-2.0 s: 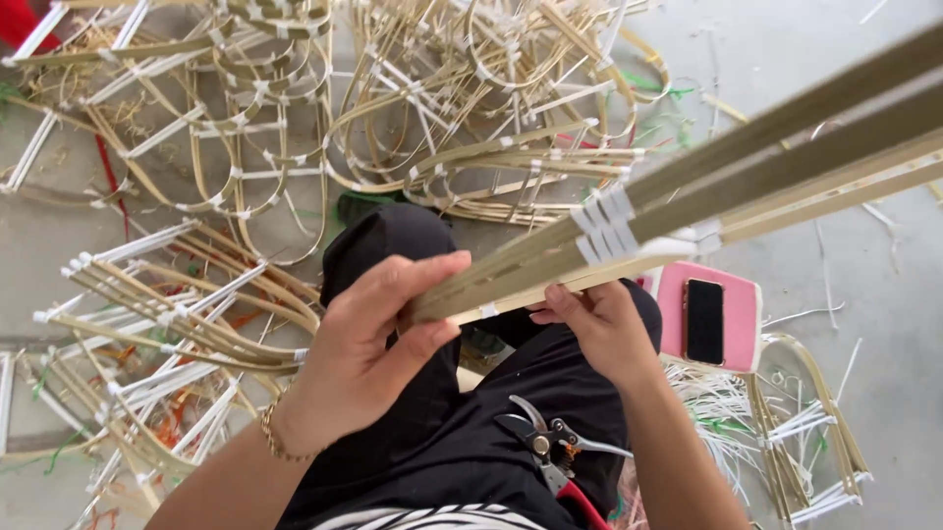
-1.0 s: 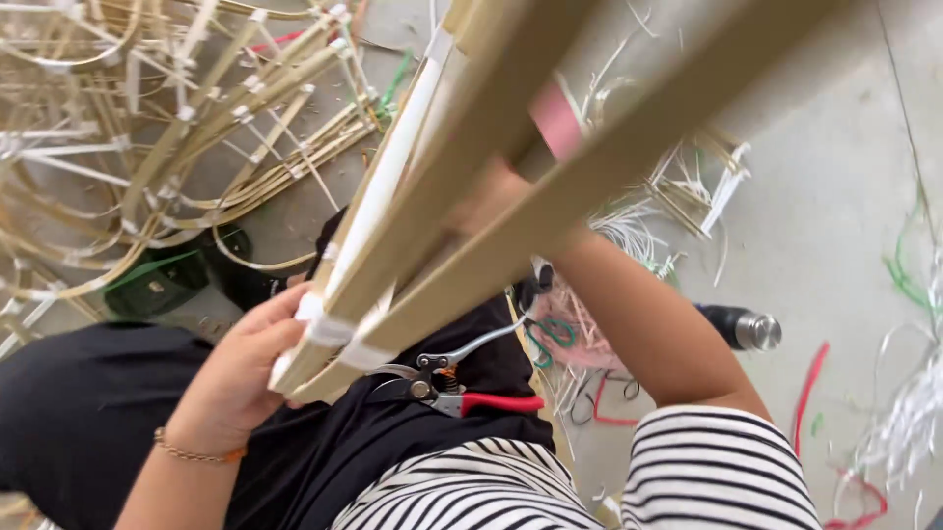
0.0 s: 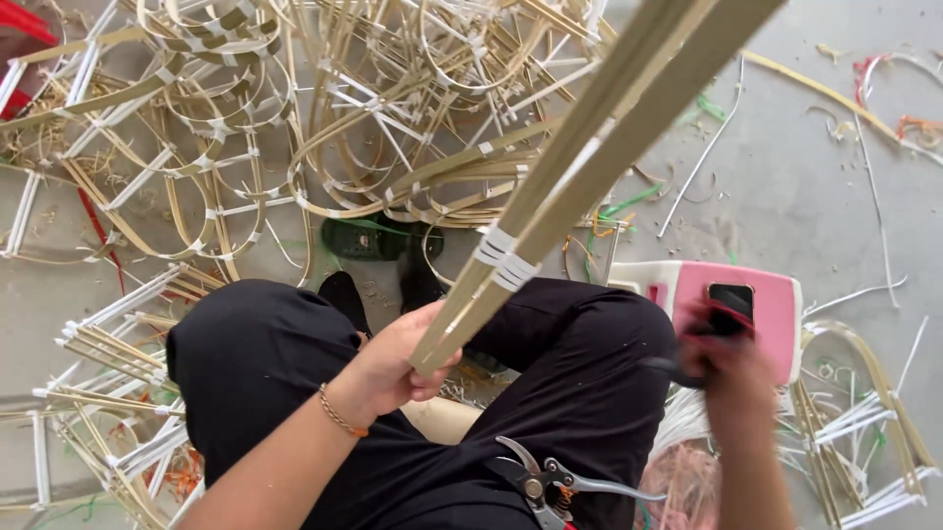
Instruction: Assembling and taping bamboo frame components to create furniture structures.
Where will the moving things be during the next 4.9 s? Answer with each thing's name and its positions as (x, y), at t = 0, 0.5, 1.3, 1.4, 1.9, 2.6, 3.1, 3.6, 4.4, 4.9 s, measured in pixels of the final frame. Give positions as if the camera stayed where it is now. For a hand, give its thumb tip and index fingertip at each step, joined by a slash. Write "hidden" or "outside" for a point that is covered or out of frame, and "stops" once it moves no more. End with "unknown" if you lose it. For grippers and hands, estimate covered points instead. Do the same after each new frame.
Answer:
U-shaped bamboo frame with white crossbars: (567, 177) (576, 199) (548, 219) (552, 196) (437, 291) (448, 359) (454, 359) (432, 328) (544, 271) (608, 248)
black work glove with red cuff: (704, 342) (510, 245) (473, 307) (507, 248) (491, 321) (512, 320) (534, 329) (478, 326) (526, 236) (490, 295)
left hand: (455, 337)/(475, 312) (446, 343)/(473, 310) (442, 347)/(463, 334) (437, 351)/(459, 333) (433, 345)/(455, 351) (428, 378)/(440, 385) (375, 345)/(414, 327) (420, 340)/(446, 354) (434, 353)/(449, 355) (433, 350)/(460, 321)
right hand: (694, 348)/(695, 334) (509, 237)/(533, 201) (466, 276)/(476, 247) (493, 246)/(496, 236) (484, 279)/(478, 288) (493, 252)/(499, 261) (528, 290)/(513, 289) (486, 276)/(492, 235) (521, 226)/(520, 243) (469, 267)/(502, 238)

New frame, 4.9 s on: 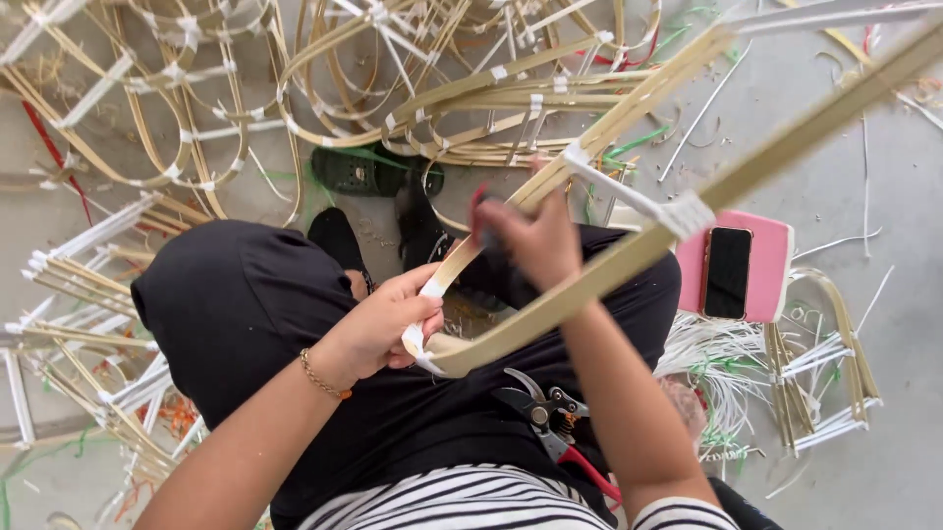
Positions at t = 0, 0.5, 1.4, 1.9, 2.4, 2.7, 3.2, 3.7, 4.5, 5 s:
U-shaped bamboo frame with white crossbars: (631, 194) (552, 174) (318, 403) (317, 430) (274, 465) (382, 452) (259, 442) (183, 528) (255, 475) (278, 453)
black work glove with red cuff: (498, 243) (622, 341) (697, 429) stops
red-handled pruning shears: (553, 421) (553, 421) (553, 421) (553, 421) (553, 421) (553, 421) (553, 421) (553, 421) (553, 421) (591, 396)
left hand: (439, 302)/(466, 271) (438, 299)/(474, 287) (231, 193)/(230, 99) (297, 163)/(315, 152) (257, 198)/(263, 165) (389, 360)/(425, 288) (379, 301)/(398, 259) (440, 484)/(417, 481) (453, 387)/(440, 367) (409, 226)/(451, 176)
right hand: (476, 213)/(512, 180) (624, 316)/(614, 319) (487, 317)/(478, 322) (478, 419)/(468, 402) (447, 458)/(422, 404) (450, 333)/(426, 314) (513, 318)/(499, 325) (497, 494)/(494, 510) (521, 396)/(514, 397) (602, 434)/(605, 386)

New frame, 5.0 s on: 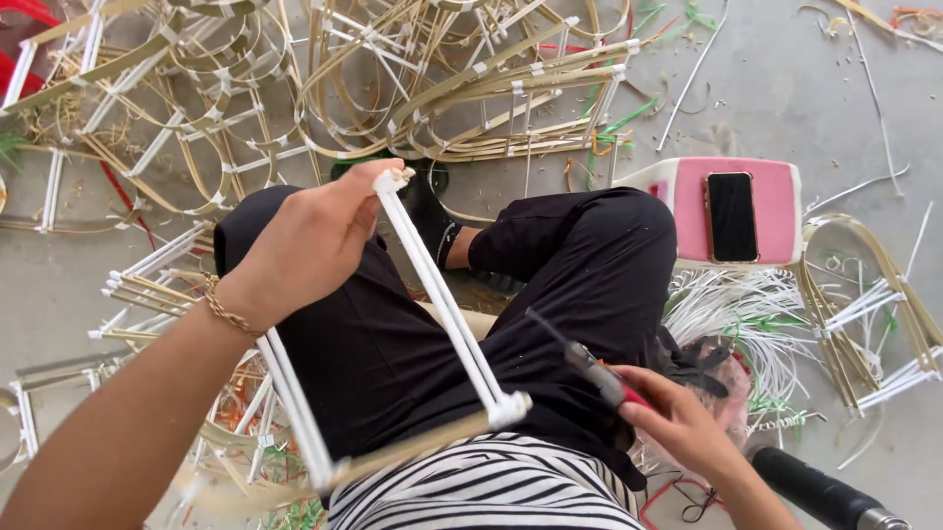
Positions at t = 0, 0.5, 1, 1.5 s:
U-shaped bamboo frame with white crossbars: (295, 405) (368, 440) (372, 443) (313, 288)
red-handled pruning shears: (601, 378) (603, 362) (593, 352) (583, 389)
left hand: (386, 215)/(410, 169) (506, 312)/(528, 310) (521, 328)/(539, 327) (275, 149)/(248, 88)
right hand: (618, 414)/(616, 369) (572, 437)/(564, 337) (561, 410)/(553, 344) (593, 428)/(602, 358)

